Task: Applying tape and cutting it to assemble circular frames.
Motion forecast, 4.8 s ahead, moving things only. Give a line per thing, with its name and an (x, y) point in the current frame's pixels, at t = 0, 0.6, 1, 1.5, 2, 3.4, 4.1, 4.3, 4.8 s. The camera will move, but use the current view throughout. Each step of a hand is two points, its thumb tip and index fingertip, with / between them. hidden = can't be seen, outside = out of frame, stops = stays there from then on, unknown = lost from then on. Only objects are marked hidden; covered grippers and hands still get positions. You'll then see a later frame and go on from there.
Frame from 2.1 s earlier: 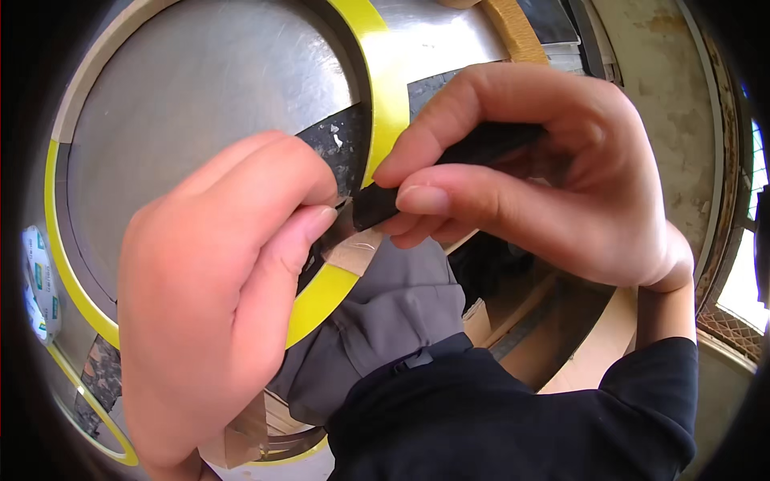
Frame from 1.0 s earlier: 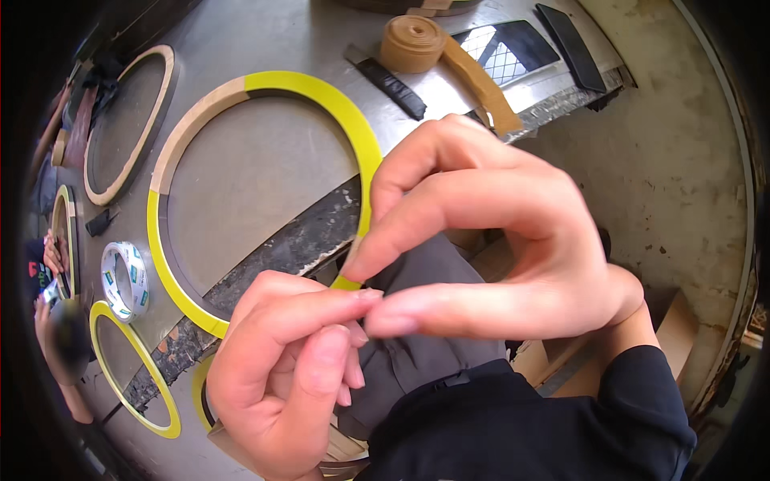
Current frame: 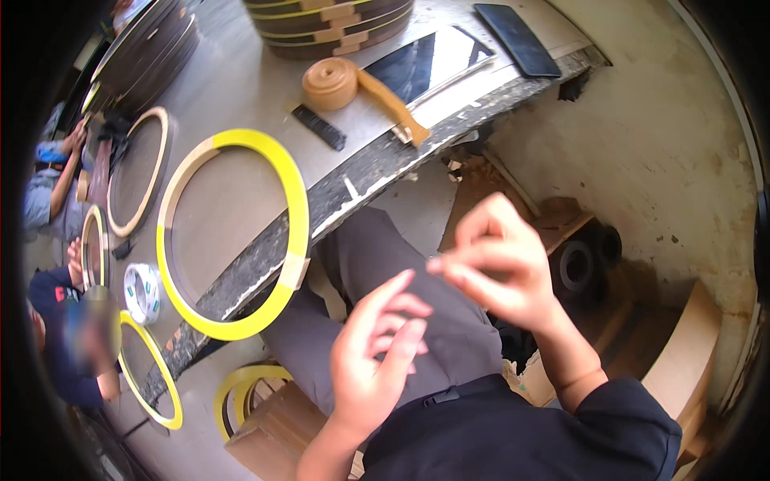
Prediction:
yellow ring frame with brown paper wraps: (233, 234) (233, 234) (233, 234) (236, 239) (217, 246) (231, 256) stops
brown crepe paper tape roll: (330, 83) (330, 83) (330, 83) (330, 83) (330, 83) (341, 461) (316, 395) (333, 382) (333, 400)
left hand: (407, 316)/(411, 280) (454, 276)/(452, 286) (482, 268)/(477, 269) (500, 288)/(487, 288) (481, 318)/(476, 308) (304, 423)/(372, 391) (299, 391)/(307, 360) (307, 383)/(307, 347) (293, 379)/(305, 386)
right hand: (446, 279)/(440, 263) (471, 236)/(460, 219) (427, 252)/(408, 242) (327, 234)/(302, 227) (265, 331)/(244, 309) (381, 465)/outside (364, 413)/(330, 367) (362, 387)/(334, 359) (364, 398)/(332, 384)

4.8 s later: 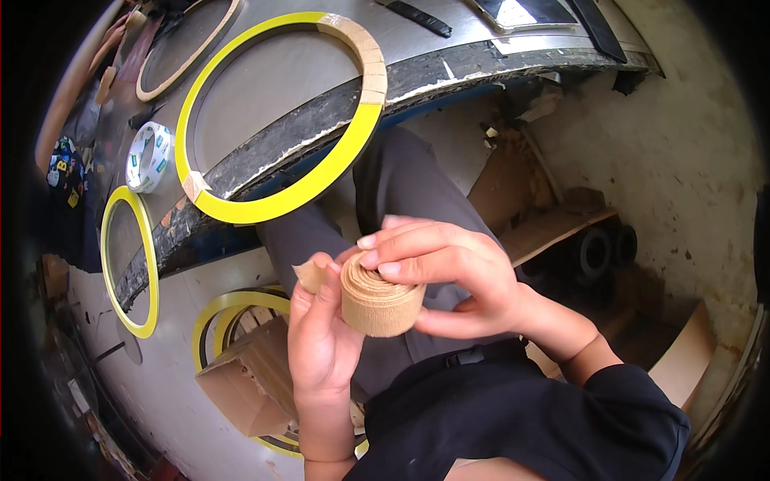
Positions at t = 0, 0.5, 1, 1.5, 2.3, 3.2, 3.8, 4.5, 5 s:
yellow ring frame with brown paper wraps: (280, 118) (280, 118) (286, 120) (299, 124) (299, 123) (303, 124) (301, 123) (300, 124) (293, 133)
brown crepe paper tape roll: (381, 295) (358, 288) (369, 231) (350, 215) (343, 219) (377, 232) (402, 270) (385, 234) (393, 194)
left hand: (320, 272)/(333, 284) (338, 273)/(320, 277) (302, 221)/(280, 192) (322, 215)/(305, 192) (329, 221)/(301, 185) (343, 216)/(337, 197) (339, 211)/(335, 195) (344, 217)/(332, 214) (356, 205)/(296, 184)
right hand: (405, 309)/(385, 271) (375, 321)/(354, 250) (363, 219)/(349, 220) (349, 195)/(320, 187) (334, 247)/(333, 178) (371, 251)/(369, 223) (400, 286)/(380, 256) (394, 233)/(360, 180) (382, 183)/(344, 144)

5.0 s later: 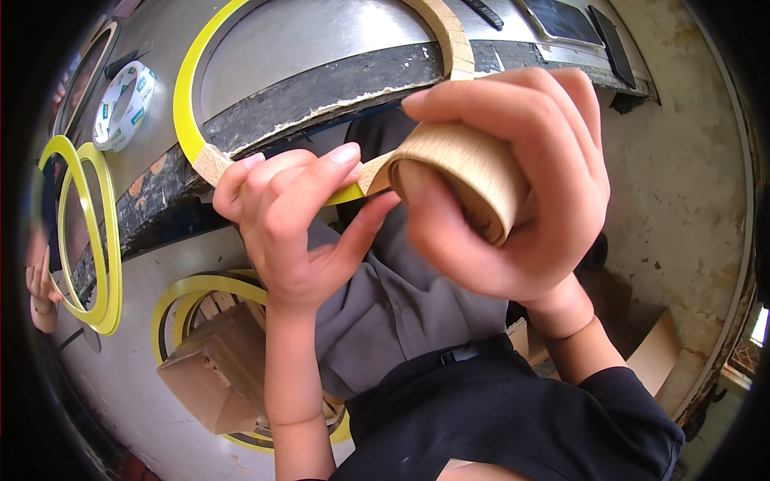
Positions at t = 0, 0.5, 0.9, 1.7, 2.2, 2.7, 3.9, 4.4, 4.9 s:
brown crepe paper tape roll: (457, 180) (388, 114) (356, 99) (364, 139) (381, 225) (391, 226) (447, 239) (461, 249) (420, 148)
left hand: (392, 188)/(346, 149) (376, 192)/(336, 170) (361, 238)/(359, 219) (328, 162)/(374, 142) (338, 225)/(385, 198) (347, 265)/(323, 236) (347, 198)/(363, 164) (356, 195)/(358, 193) (358, 199)/(356, 193)
right hand: (452, 166)/(440, 110) (365, 111)/(369, 86) (335, 102)/(373, 94) (382, 237)/(404, 208) (360, 248)/(406, 199) (387, 240)/(389, 205) (408, 238)/(444, 173) (400, 239)/(445, 189) (372, 163)/(415, 122)

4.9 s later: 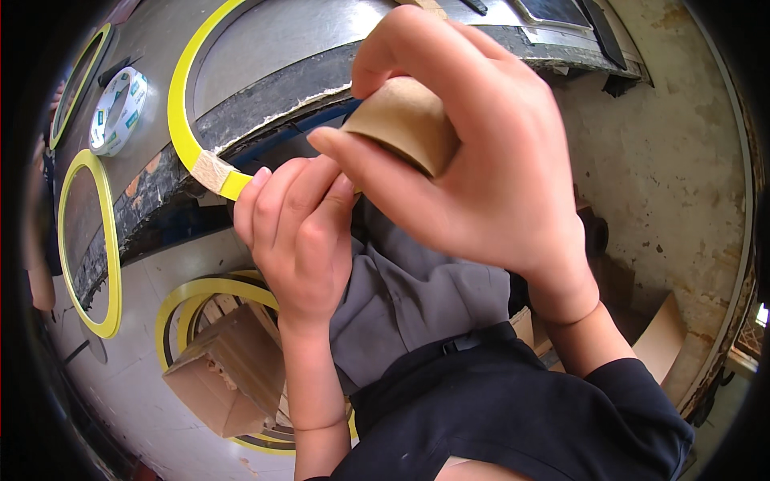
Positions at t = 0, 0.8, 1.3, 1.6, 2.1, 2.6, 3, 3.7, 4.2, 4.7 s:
yellow ring frame with brown paper wraps: (313, 87) (316, 89) (316, 89) (316, 89) (316, 89) (316, 89) (317, 89) (321, 76) (322, 75) (316, 58)
brown crepe paper tape roll: (403, 125) hidden hidden (338, 151) (353, 131) (385, 173) (381, 205) (406, 208) (415, 207) hidden
left hand: (349, 185)/(345, 176) (344, 205)/(348, 176) (292, 127)/(335, 97) (304, 127)/(335, 100) (315, 154)/(369, 114) (345, 186)/(375, 162) (365, 191)/(361, 145) (382, 157)/(373, 142) (387, 171)/(378, 160) (391, 158)/(375, 157)
right hand: (357, 143)/(396, 99) (351, 87)/(371, 75) (349, 88)/(355, 68) (313, 79)/(344, 84) (389, 220)/(419, 132) (368, 197)/(354, 147) (372, 197)/(350, 183) (387, 183)/(356, 182) (398, 185)/(364, 194) (385, 186)/(383, 182)

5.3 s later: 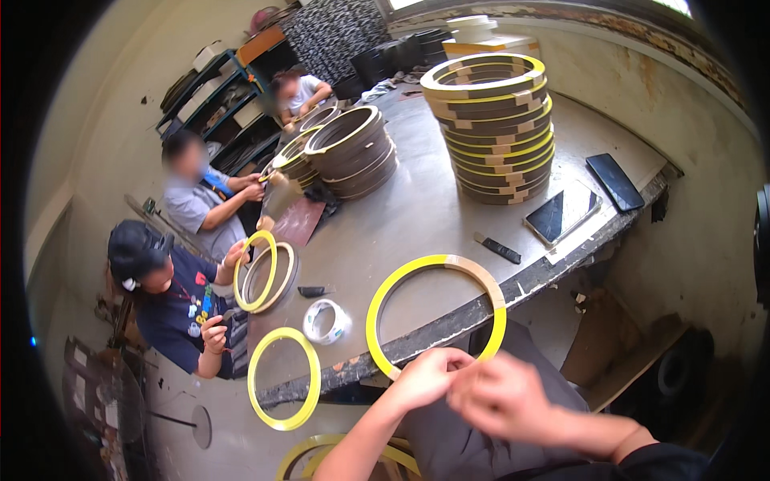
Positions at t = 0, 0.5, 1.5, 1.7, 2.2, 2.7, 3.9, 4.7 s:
clear tape roll with white printed core: (325, 321) (325, 321) (325, 321) (325, 321) (325, 321) (325, 321) (471, 414) (469, 416)
left hand: (479, 369)/(476, 368) (487, 360)/(483, 359) (477, 364)/(472, 356) (485, 400)/(474, 388) (472, 372)/(486, 369) (474, 365)/(484, 381) (454, 367)/(466, 369) (449, 369)/(466, 368)
right hand: (458, 396)/(464, 390) (432, 228)/(437, 204) (481, 358)/(485, 378) (481, 359)/(484, 377) (483, 359)/(489, 379) (415, 356)/(430, 353) (513, 421)/(497, 416) (496, 392)/(486, 389)

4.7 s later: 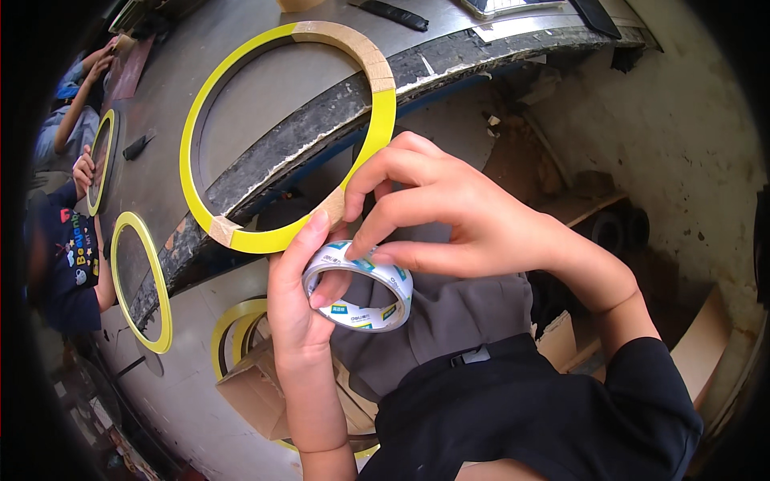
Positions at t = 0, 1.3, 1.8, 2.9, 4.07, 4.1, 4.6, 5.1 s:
clear tape roll with white printed core: (357, 287) (370, 293) (364, 298) (388, 249) (381, 255) (381, 256) (396, 241) (398, 246)
left hand: (307, 214)/(338, 206) (299, 223)/(329, 206) (296, 227)/(328, 212) (310, 219)/(325, 204) (311, 218)/(332, 196) (312, 218)/(333, 196) (318, 221)/(324, 202) (315, 219)/(323, 207)
right hand: (390, 256)/(369, 254) (396, 274)/(345, 182) (381, 304)/(366, 302) (362, 219)/(346, 212) (342, 194)/(335, 188) (341, 194)/(334, 187) (367, 186)/(338, 159) (358, 212)/(355, 192)

